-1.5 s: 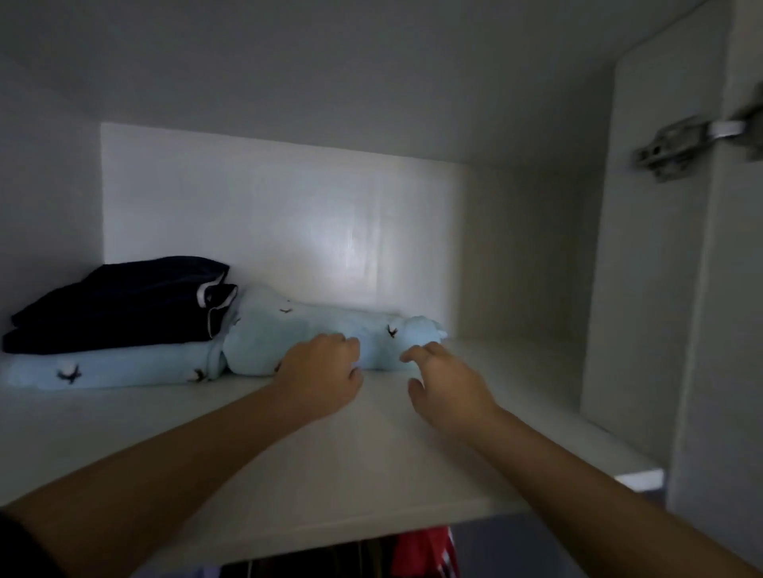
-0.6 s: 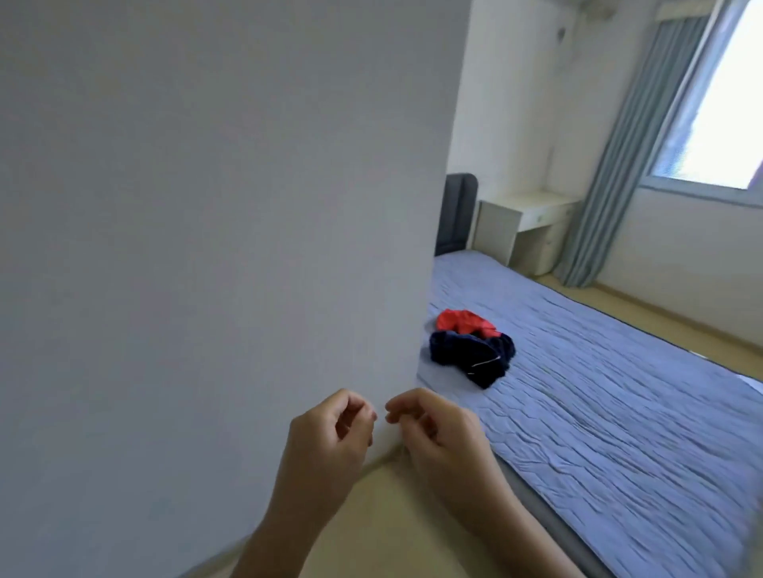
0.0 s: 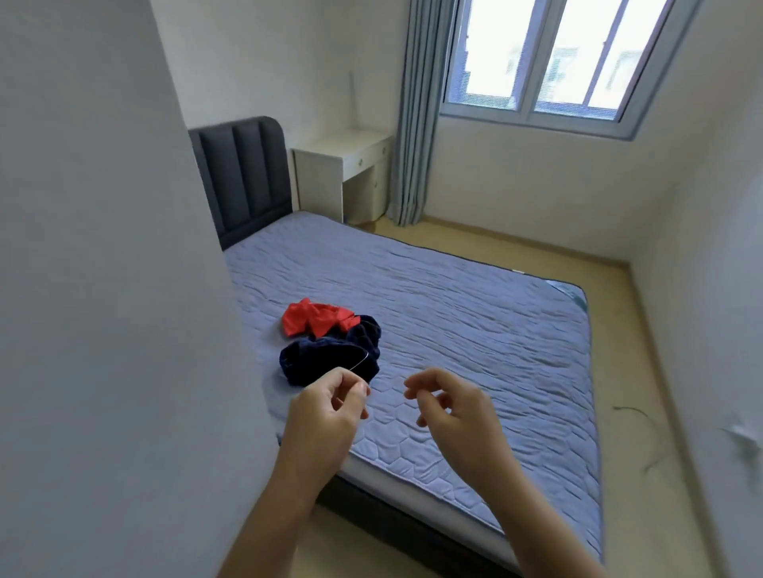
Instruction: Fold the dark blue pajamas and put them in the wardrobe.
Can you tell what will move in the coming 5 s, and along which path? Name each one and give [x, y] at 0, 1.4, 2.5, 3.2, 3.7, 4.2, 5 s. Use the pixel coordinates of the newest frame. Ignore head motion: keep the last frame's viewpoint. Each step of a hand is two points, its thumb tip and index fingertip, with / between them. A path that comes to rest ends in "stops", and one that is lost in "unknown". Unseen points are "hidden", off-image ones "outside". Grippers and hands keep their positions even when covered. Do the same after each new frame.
dark blue velvet pajama top: [334, 355] [337, 344] [472, 282] [527, 273] [505, 259] [510, 260] [525, 254]
left hand: [359, 383]/[369, 399] [329, 349]/[330, 347] [429, 260]/[430, 262] [485, 239]/[481, 242] [514, 185]/[512, 199] [501, 217]/[504, 215] [509, 224]/[501, 224]
right hand: [420, 392]/[402, 390] [359, 360]/[359, 342] [542, 214]/[536, 203] [611, 220]/[599, 217] [549, 213]/[546, 203] [578, 205]/[573, 202] [615, 167]/[598, 160]

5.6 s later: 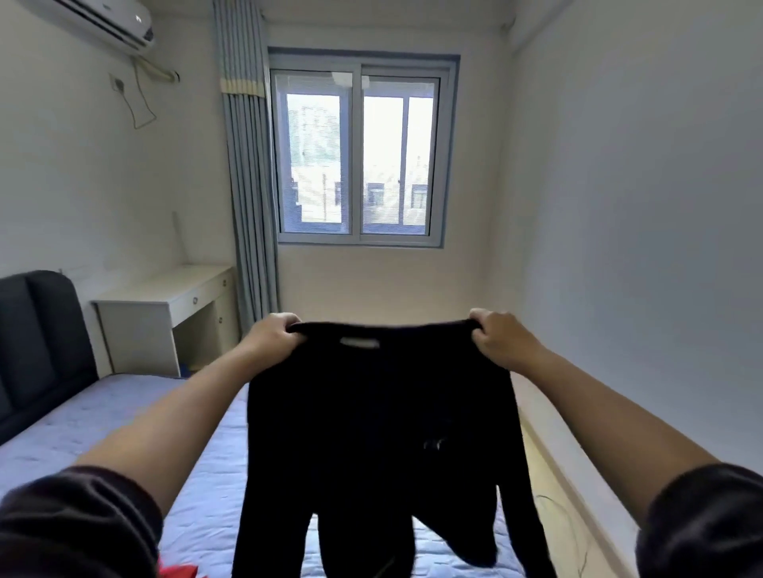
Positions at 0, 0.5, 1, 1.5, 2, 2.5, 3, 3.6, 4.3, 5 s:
dark blue velvet pajama top: [381, 441] [373, 450] [399, 465] outside outside outside outside outside outside [298, 576]
left hand: [308, 334]/[309, 339] [267, 330]/[268, 332] [295, 349]/[295, 358] outside outside outside outside outside/[89, 573] outside [254, 541]/[251, 527]
right hand: [477, 330]/[475, 335] [513, 315]/[525, 327] [479, 343]/[486, 354] outside outside outside outside outside outside [280, 563]/[261, 573]

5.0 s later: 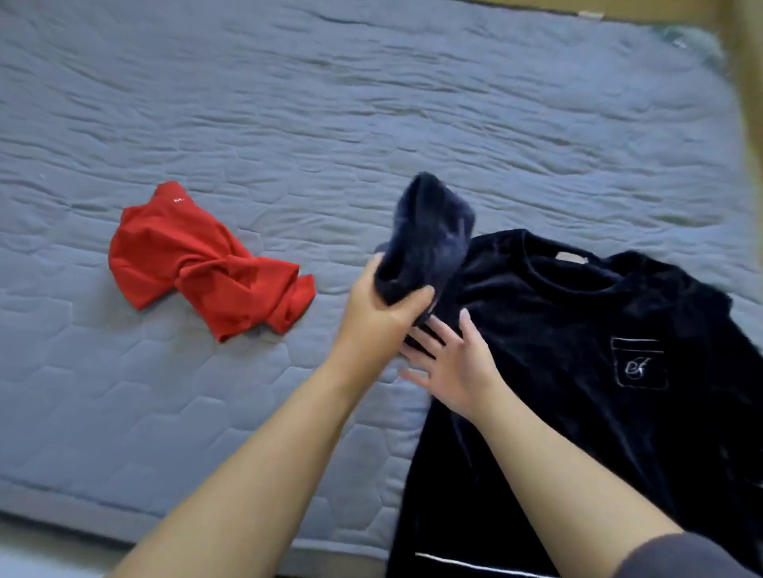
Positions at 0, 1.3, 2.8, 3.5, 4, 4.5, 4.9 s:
dark blue velvet pajama top: [578, 411] [575, 423] [586, 437] [594, 438] [620, 434] [680, 388] [711, 321]
left hand: [432, 292]/[424, 263] [447, 366]/[453, 338] [427, 556]/[424, 532] outside outside outside [749, 322]/[737, 311]
right hand: [450, 309]/[413, 312] [582, 420]/[591, 381] [552, 469]/[534, 417] outside outside outside outside

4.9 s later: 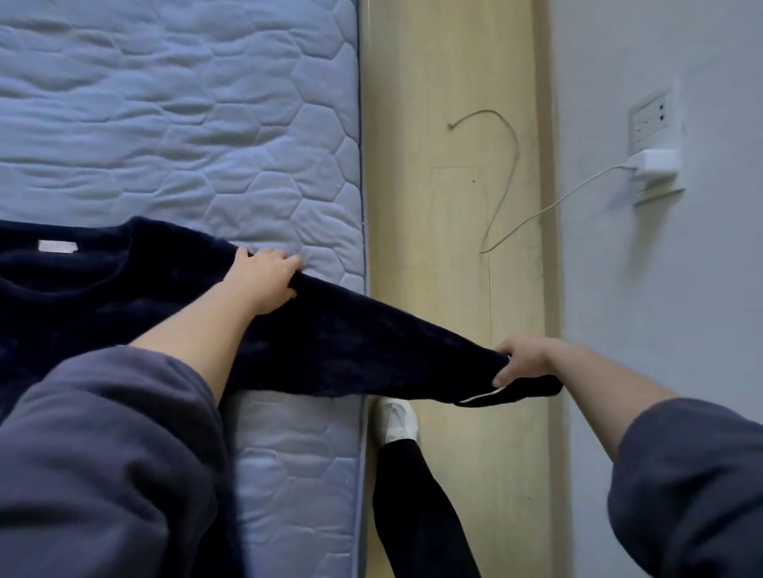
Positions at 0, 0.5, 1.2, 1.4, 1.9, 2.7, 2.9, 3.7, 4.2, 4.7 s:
dark blue velvet pajama top: [119, 334] [101, 390] [12, 466] outside [39, 467] [57, 435] [69, 433] [80, 453] [49, 471] [74, 444]
left hand: [289, 283]/[295, 265] [357, 333]/[360, 320] [232, 412]/[235, 397] [101, 441]/[104, 428] [32, 503]/outside [196, 379]/[197, 379] [157, 396]/[158, 387] [0, 513]/outside [3, 524]/outside [204, 382]/[210, 380]
right hand: [496, 386]/[493, 373] [508, 359]/[500, 354] [357, 366]/[348, 373] [322, 365]/[322, 335] [219, 333]/[205, 295] [150, 256]/[153, 252] [164, 271]/[161, 241] [142, 386]/[131, 346] [148, 374]/[158, 348] [157, 261]/[155, 246]

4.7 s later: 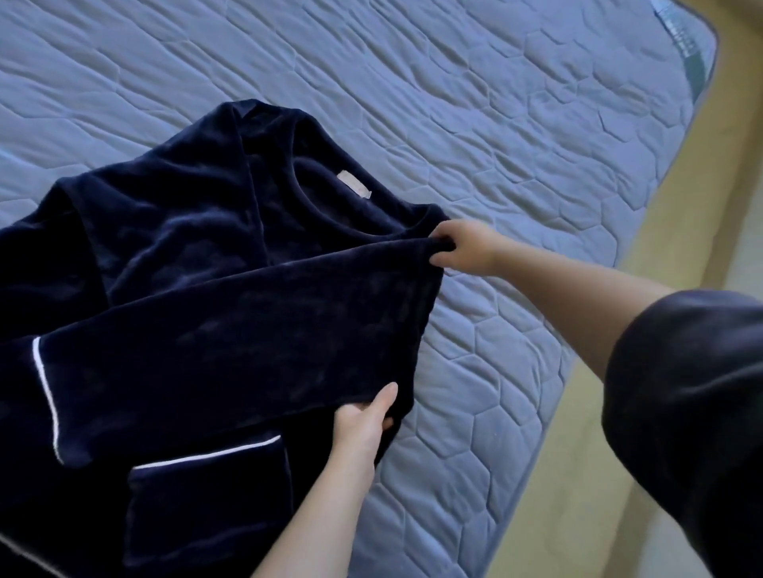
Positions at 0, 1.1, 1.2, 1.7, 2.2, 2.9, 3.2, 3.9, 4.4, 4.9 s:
dark blue velvet pajama top: [209, 352] [180, 370] [179, 370] [126, 418] [98, 383] [163, 269] [169, 276] [90, 335] [54, 362] [46, 402]
left hand: [392, 386]/[389, 386] [162, 546]/[148, 565] [126, 559]/[117, 573] outside outside [77, 187]/[69, 185] [85, 184]/[69, 180] outside outside outside
right hand: [437, 255]/[433, 242] [284, 545]/[291, 538] [291, 577]/[320, 553] outside [70, 371]/[136, 334] [214, 85]/[217, 99] [213, 110]/[246, 90] outside/[15, 246] outside outside

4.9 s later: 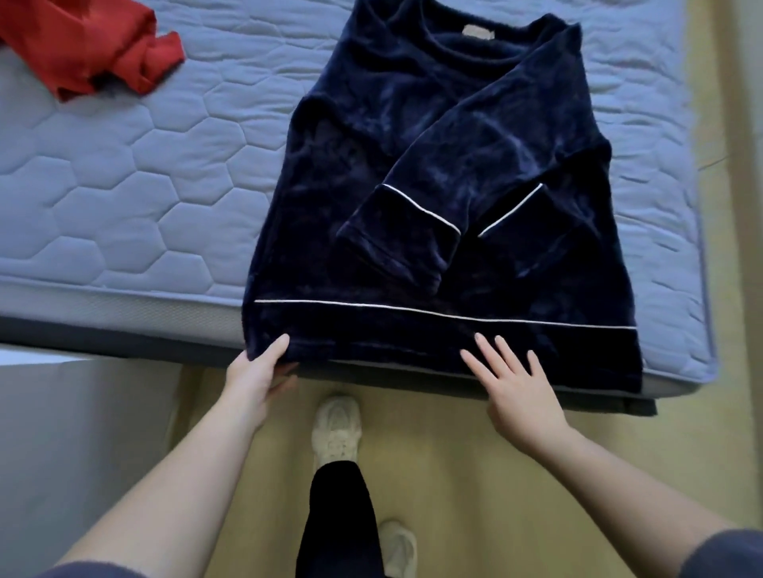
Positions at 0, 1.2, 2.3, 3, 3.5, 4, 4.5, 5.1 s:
dark blue velvet pajama top: [447, 203] [457, 222] [506, 150] [457, 151] [446, 267] [444, 278] [440, 264] [435, 260]
left hand: [286, 341]/[282, 339] [277, 336]/[263, 346] [212, 73]/[222, 103] [379, 196]/[412, 146] [373, 336]/[389, 294] [372, 177]/[360, 168] [341, 139]/[330, 132] [365, 216]/[360, 188]
right hand: [498, 395]/[466, 343] [608, 387]/[612, 385] outside [519, 218]/[508, 164] [530, 351]/[500, 300] [538, 191]/[538, 178] [559, 168]/[572, 171] [520, 236]/[523, 211]

